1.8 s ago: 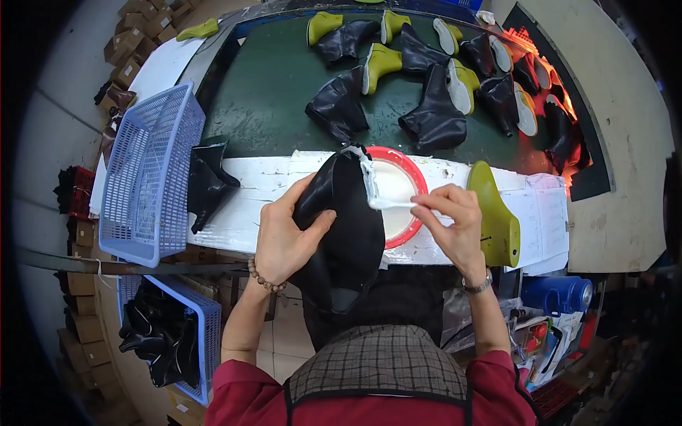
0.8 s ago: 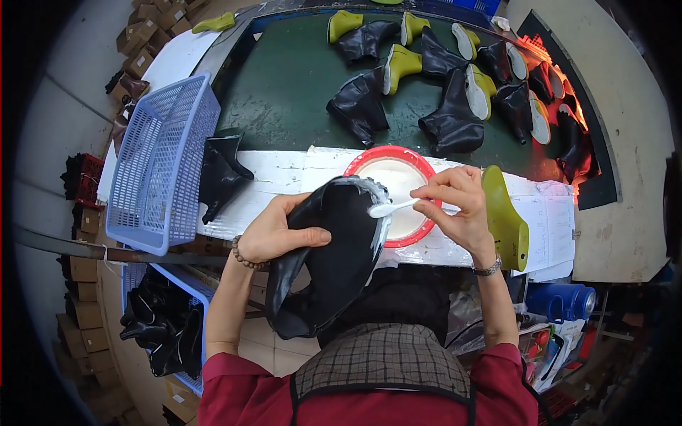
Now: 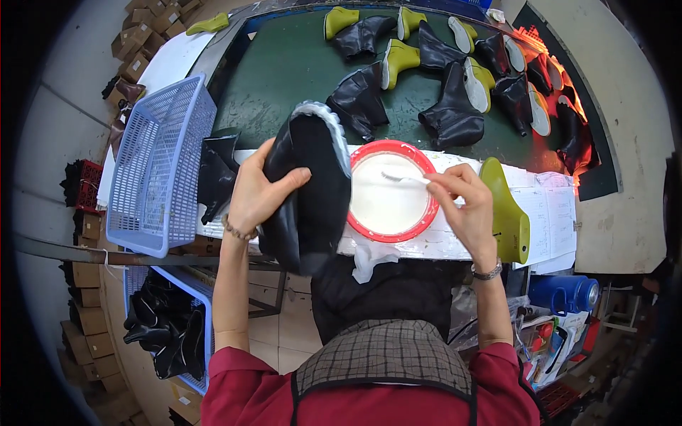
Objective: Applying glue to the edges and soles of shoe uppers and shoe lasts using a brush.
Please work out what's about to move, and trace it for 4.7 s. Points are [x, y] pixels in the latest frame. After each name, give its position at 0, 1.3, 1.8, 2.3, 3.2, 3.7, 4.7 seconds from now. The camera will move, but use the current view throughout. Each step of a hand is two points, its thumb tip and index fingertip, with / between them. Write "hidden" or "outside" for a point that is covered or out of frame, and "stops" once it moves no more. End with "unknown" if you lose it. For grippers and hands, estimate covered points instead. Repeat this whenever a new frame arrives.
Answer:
white and purple toothbrush: [418, 180] [421, 157] [396, 216] [415, 183] [380, 176] [356, 177] [320, 173]
black leather boot upper: [306, 190] [343, 191] [322, 137] [298, 151] [319, 225] [360, 248] [338, 233]
left hand: [307, 175]/[295, 146] [315, 239]/[295, 208] [301, 185]/[266, 163] [262, 195]/[254, 176] [268, 250]/[279, 238] [310, 265]/[339, 245] [291, 257]/[317, 230]
right hand: [429, 191]/[431, 181] [432, 166]/[433, 155] [413, 222]/[415, 206] [430, 189]/[430, 185] [401, 179]/[400, 167] [380, 172]/[376, 161] [345, 169]/[347, 160]

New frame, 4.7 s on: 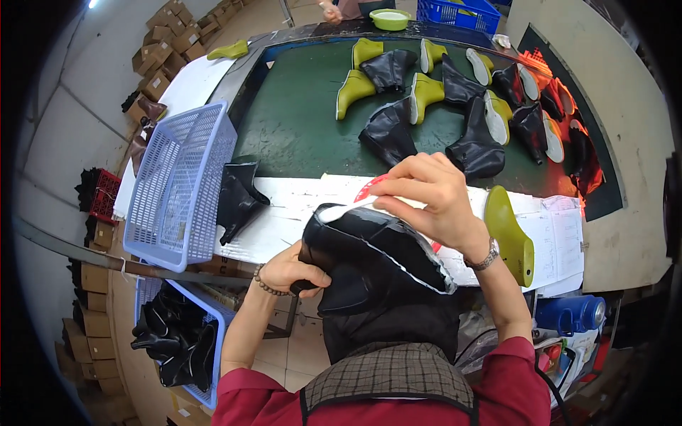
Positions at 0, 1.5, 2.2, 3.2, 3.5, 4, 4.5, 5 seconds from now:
white and purple toothbrush: [360, 206] [534, 231] [538, 224] [329, 70] [318, 74] [439, 188] [410, 200] [407, 218]
black leather boot upper: [371, 261] [282, 182] [380, 186] [277, 127] stops
yellow-green shoe last with tied insole: [508, 235] [517, 238] [528, 242] [309, 102] [294, 111] [303, 213] [362, 258] [351, 255]
left hand: [325, 282]/[349, 258] [275, 209]/[271, 196] [362, 221]/[361, 198] [268, 154]/[267, 135] [303, 128]/[305, 105] [300, 223]/[313, 203] [356, 291]/[361, 232] [345, 288]/[355, 235]
right hand: [384, 203]/[386, 194] [521, 246]/[540, 237] [523, 236]/[534, 221] [314, 98]/[316, 97] [301, 109]/[302, 108] [450, 192]/[453, 185] [426, 212]/[427, 200] [419, 225]/[423, 212]

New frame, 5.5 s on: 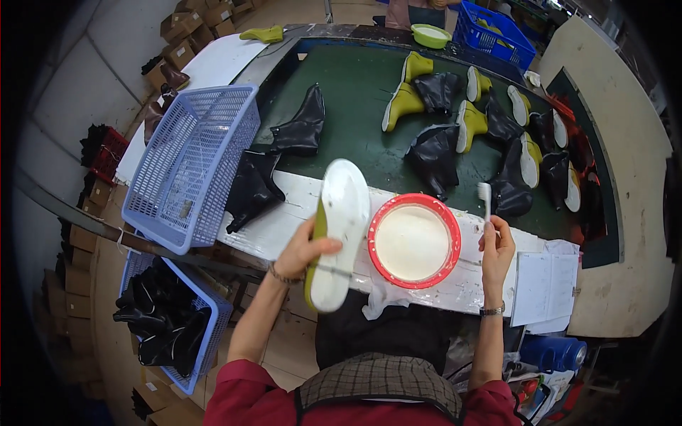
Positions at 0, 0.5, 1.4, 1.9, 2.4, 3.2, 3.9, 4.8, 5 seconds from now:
white and purple toothbrush: [487, 211] [488, 227] [484, 218] [491, 226] [460, 243] [452, 240] [449, 229] [441, 240] [432, 232]
yellow-green shoe last with tied insole: [337, 234] [339, 148] [342, 135] stops
black leather boot upper: [254, 187] [254, 187] [252, 185] [265, 188] [265, 201] [360, 227] [369, 196] [317, 219] [322, 236]
left hand: [339, 243]/[344, 217] [355, 142]/[336, 130] [261, 191]/[224, 171] [260, 222]/[237, 180] [250, 241]/[239, 200] [324, 263]/[309, 223] [348, 236]/[304, 194] [280, 241]/[284, 230] [266, 232]/[270, 220]
right hand: [489, 224]/[486, 220] [486, 237]/[482, 236] [482, 230]/[478, 228] [492, 231]/[485, 228] [464, 250]/[468, 244] [461, 250]/[464, 243] [456, 238]/[463, 227] [450, 247]/[453, 242] [446, 239]/[451, 231]

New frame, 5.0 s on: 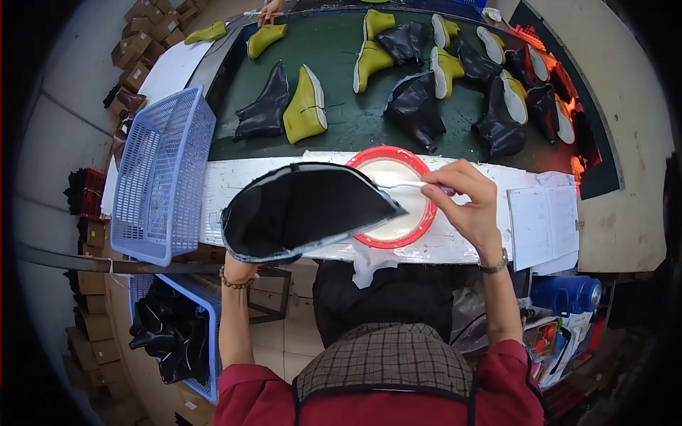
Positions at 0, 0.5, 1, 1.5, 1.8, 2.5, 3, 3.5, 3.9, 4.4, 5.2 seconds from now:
white and purple toothbrush: [411, 184] [396, 182] [356, 183] [440, 132] [454, 156] [457, 167] [469, 152] [459, 149] [460, 148] [456, 149] [427, 205]
black leather boot upper: [304, 211] [323, 225] [375, 250] [311, 157] [308, 74] [341, 30] [341, 36] stops
black leather boot upper: hidden hidden hidden hidden hidden hidden hidden [142, 322] [105, 306] [241, 219] [267, 204]
left hand: [245, 221]/[247, 207] [275, 232]/[280, 205] [319, 270]/[339, 239] [286, 222]/[315, 191] [305, 110]/[310, 109] [344, 44]/[342, 45] [355, 70]/[364, 58] [147, 321]/[142, 323] [106, 352]/[101, 344] [204, 168]/[205, 181] [257, 171]/[242, 151]
right hand: [429, 188]/[432, 179] [415, 183]/[415, 173] [378, 178]/[377, 166] [448, 150]/[444, 146] [454, 169]/[449, 168] [454, 181]/[452, 179] [468, 163]/[464, 161] [459, 156]/[455, 158] [459, 156]/[455, 159] [458, 159]/[453, 161] [436, 208]/[439, 203]

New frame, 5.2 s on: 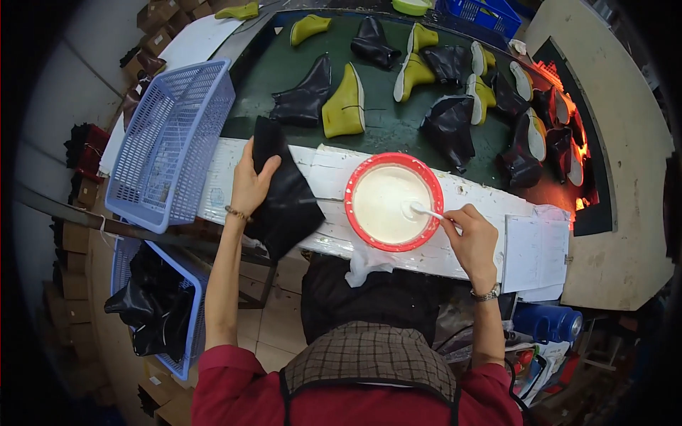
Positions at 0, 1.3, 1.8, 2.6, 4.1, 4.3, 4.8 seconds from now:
white and purple toothbrush: [437, 216] [422, 224] [402, 223] [426, 204] [414, 188] [397, 203] [397, 194]
black leather boot upper: [280, 194] [332, 270] [319, 233] [294, 185] [349, 146] [346, 131] [310, 135]
left hand: [276, 160]/[263, 137] [364, 255]/[366, 242] [331, 199]/[330, 195] [285, 243]/[278, 178] [327, 212]/[316, 151] [332, 202]/[316, 142] [285, 195]/[285, 155]
right hand: [445, 220]/[448, 216] [432, 229]/[434, 214] [408, 229]/[409, 213] [434, 212]/[437, 208] [419, 201]/[424, 186] [412, 210]/[415, 196] [409, 206]/[410, 199]

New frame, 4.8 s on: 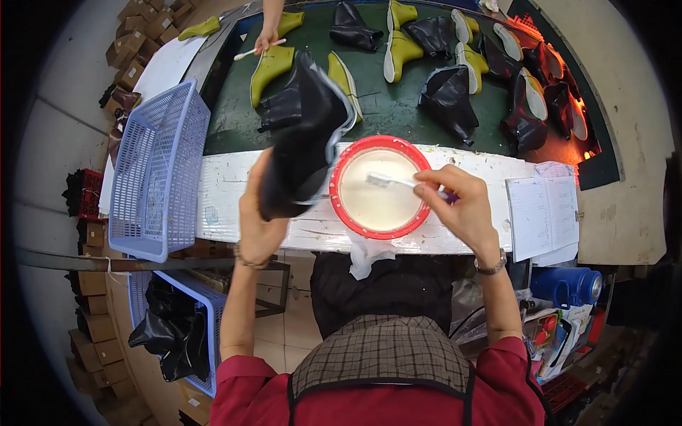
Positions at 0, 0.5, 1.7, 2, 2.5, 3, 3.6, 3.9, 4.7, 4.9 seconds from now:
white and purple toothbrush: [407, 184] [392, 177] [385, 168] [384, 174] [354, 168] [463, 150] [380, 82] [402, 59] [445, 78] [485, 139]
black leather boot upper: [305, 136] [321, 217] [338, 224] [342, 232] [352, 236] [353, 79] [262, 82] [250, 96] [351, 58] [387, 55]
left hand: [290, 203]/[282, 162] [257, 258]/[282, 212] [274, 268]/[306, 242] [281, 272]/[313, 244] [290, 271]/[322, 244] [346, 96]/[339, 79] [272, 110]/[252, 96] [258, 131]/[238, 113] [355, 86]/[333, 69] [392, 87]/[370, 66]
right hand: [422, 194]/[421, 187] [416, 178]/[414, 163] [403, 170]/[401, 160] [404, 175]/[401, 162] [377, 167]/[372, 153] [459, 165]/[456, 163] [379, 97]/[386, 94] [406, 73]/[410, 67] [421, 94]/[423, 88] [457, 144]/[456, 143]

